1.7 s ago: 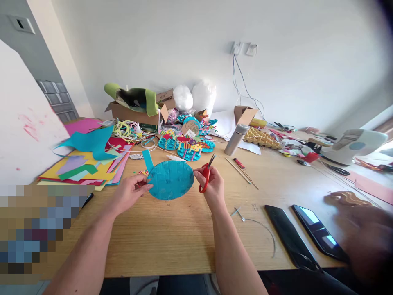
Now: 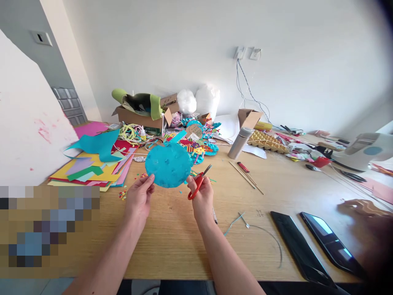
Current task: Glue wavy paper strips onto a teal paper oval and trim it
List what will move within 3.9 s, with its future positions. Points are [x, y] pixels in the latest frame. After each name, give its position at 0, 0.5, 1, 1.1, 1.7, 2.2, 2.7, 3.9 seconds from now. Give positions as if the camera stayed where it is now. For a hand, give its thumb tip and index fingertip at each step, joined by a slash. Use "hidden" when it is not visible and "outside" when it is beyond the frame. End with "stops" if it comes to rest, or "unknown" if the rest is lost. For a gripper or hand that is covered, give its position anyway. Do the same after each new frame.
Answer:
teal paper oval: [168, 166] [163, 168] [163, 169] [163, 170] [163, 170] [164, 170] [164, 171] [159, 174]
red-handled scissors: [199, 182] [188, 188] [188, 188] [188, 188] [188, 188] [189, 188] [189, 187] [186, 188]
left hand: [157, 176]/[151, 177] [152, 179]/[145, 181] [151, 178]/[144, 181] [151, 179]/[144, 181] [151, 179]/[145, 181] [152, 180]/[146, 181] [151, 180]/[145, 182] [146, 180]/[140, 184]
right hand: [189, 176]/[193, 181] [181, 178]/[183, 191] [180, 180]/[182, 191] [179, 180]/[182, 191] [179, 181]/[183, 192] [179, 180]/[183, 191] [180, 180]/[185, 192] [175, 183]/[183, 193]

